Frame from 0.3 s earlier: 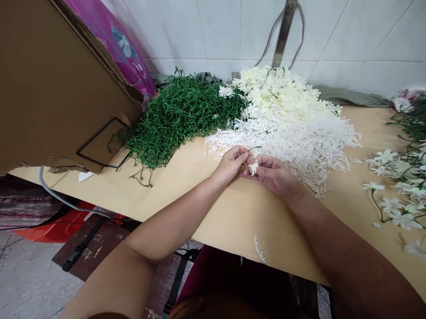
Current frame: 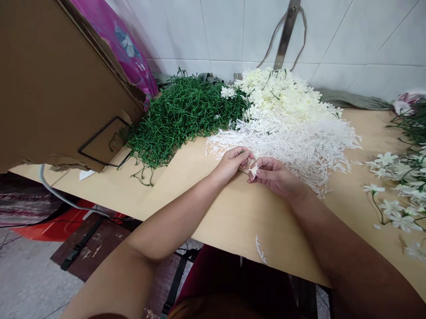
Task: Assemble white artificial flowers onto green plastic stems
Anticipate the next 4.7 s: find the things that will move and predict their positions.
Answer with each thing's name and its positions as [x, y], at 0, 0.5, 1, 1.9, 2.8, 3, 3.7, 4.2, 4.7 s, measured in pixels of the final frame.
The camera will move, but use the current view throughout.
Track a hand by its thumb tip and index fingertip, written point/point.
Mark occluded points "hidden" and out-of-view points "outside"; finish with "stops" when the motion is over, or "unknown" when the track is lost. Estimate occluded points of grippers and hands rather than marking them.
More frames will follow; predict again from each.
forked green plastic stem: [247, 168] [247, 172] [255, 172] [237, 185] [237, 188] [237, 188] [236, 190] [236, 191] [238, 186]
white artificial flower: [254, 169] [260, 167] [263, 165] [260, 165] [260, 167] [260, 168] [262, 170] [260, 171] [259, 164]
left hand: [253, 151]/[252, 159] [252, 155]/[256, 160] [262, 159]/[253, 172] [262, 165]/[249, 175] [263, 167]/[251, 176] [262, 166]/[252, 176] [260, 171]/[255, 180] [261, 172]/[259, 180] [261, 162]/[250, 172]
right hand: [256, 172]/[258, 171] [260, 169]/[262, 169] [263, 163]/[267, 165] [261, 163]/[267, 168] [257, 169]/[264, 170] [256, 170]/[264, 170] [255, 174]/[264, 174] [251, 176]/[262, 174] [258, 165]/[262, 169]

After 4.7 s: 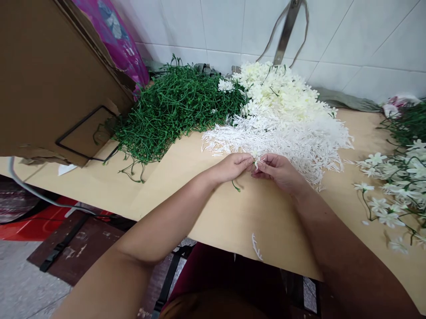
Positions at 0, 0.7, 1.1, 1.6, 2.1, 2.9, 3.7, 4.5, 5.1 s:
forked green plastic stem: [235, 183] [232, 184] [236, 186] [236, 187] [291, 262] stops
white artificial flower: [256, 162] [256, 163] [257, 166] [256, 170] [278, 225] stops
white artificial flower: hidden hidden hidden hidden hidden hidden [245, 146] [258, 155] [259, 158]
left hand: [258, 160]/[247, 170] [260, 160]/[245, 169] [262, 161]/[249, 171] [263, 166]/[252, 177] [250, 157]/[255, 154] [248, 157]/[251, 157] [244, 145]/[242, 143] [257, 154]/[253, 150] [259, 156]/[253, 153]
right hand: [256, 163]/[259, 167] [258, 165]/[260, 166] [255, 167]/[261, 168] [253, 173]/[260, 171] [268, 161]/[271, 162] [264, 162]/[263, 160] [267, 170]/[266, 172] [267, 156]/[267, 156] [265, 154]/[267, 156]

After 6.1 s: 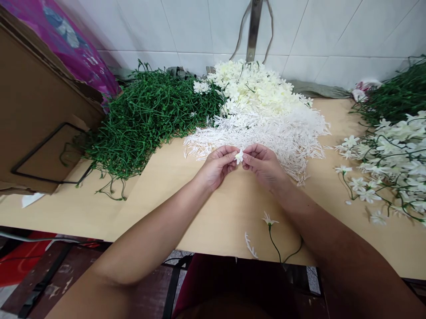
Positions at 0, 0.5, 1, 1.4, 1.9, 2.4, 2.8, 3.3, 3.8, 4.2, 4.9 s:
forked green plastic stem: [282, 256] [282, 256] [282, 256] [282, 256] [282, 256] [282, 256] [297, 253] [257, 197] [253, 207] [257, 222] [250, 174]
white artificial flower: [239, 157] [238, 157] [236, 156] [237, 156] [238, 155] [238, 158] [251, 150] [257, 146] [263, 143] stops
left hand: [241, 153]/[236, 153] [241, 153]/[236, 152] [244, 158]/[236, 155] [243, 158]/[236, 156] [245, 157]/[239, 156] [243, 154]/[236, 153] [298, 271]/[289, 236] [251, 183]/[251, 184] [253, 185]/[258, 190] [265, 208]/[261, 217] [243, 173]/[243, 176]
right hand: [241, 156]/[246, 155] [240, 156]/[246, 155] [237, 155]/[246, 155] [242, 155]/[247, 158] [242, 156]/[239, 153] [241, 158]/[240, 158] [249, 149]/[252, 150] [255, 146]/[257, 146] [259, 142]/[263, 144] stops

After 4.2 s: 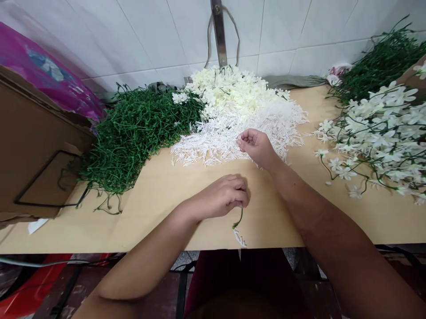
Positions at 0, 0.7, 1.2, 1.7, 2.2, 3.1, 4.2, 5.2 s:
forked green plastic stem: [240, 214] [233, 171] [220, 159] [219, 160] [219, 161] [217, 161] hidden hidden
white artificial flower: hidden hidden [207, 189] [195, 196] [192, 196] [192, 195] [187, 190] [192, 191]
white artificial flower: [240, 141] [239, 141] [229, 152] [224, 155] [224, 158] [223, 163] [215, 160] [217, 159]
left hand: [246, 200]/[245, 209] [226, 171]/[227, 174] [218, 157]/[222, 162] [220, 159]/[223, 164] [220, 160]/[221, 169] [222, 162]/[219, 170] [216, 155]/[214, 165] [220, 155]/[215, 165]
right hand: [234, 142]/[240, 142] [233, 142]/[240, 142] [225, 154]/[232, 154] [222, 154]/[229, 157] [219, 159]/[228, 161] [218, 165]/[228, 164] [213, 161]/[221, 160] [216, 160]/[224, 160]

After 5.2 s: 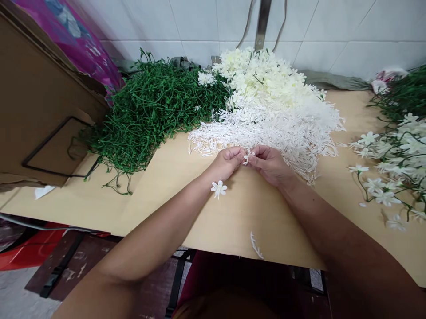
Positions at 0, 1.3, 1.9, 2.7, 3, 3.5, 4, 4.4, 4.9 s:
left hand: [256, 154]/[242, 163] [252, 147]/[240, 161] [253, 149]/[238, 162] [255, 151]/[239, 163] [255, 149]/[240, 163] [256, 152]/[242, 164] [254, 152]/[240, 162] [249, 147]/[250, 156] [252, 162]/[254, 171]
right hand: [247, 158]/[252, 158] [251, 156]/[253, 152] [252, 152]/[251, 156] [249, 157]/[251, 156] [250, 157]/[252, 156] [246, 160]/[252, 159] [242, 158]/[249, 158] [346, 118]/[359, 125] unknown

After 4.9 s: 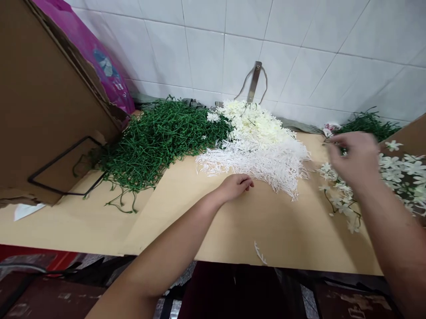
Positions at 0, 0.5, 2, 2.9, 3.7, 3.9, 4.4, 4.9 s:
looped green plastic stem: hidden hidden [250, 182] [246, 190] stops
white spindly plastic flower piece: hidden hidden hidden hidden [250, 172] [248, 170] [235, 161] hidden
left hand: [252, 181]/[253, 189] [251, 179]/[251, 187] [250, 180]/[253, 184] [251, 181]/[252, 188] [253, 176]/[251, 177] [249, 171]/[247, 177] [234, 162]/[237, 158] [227, 162]/[233, 159]

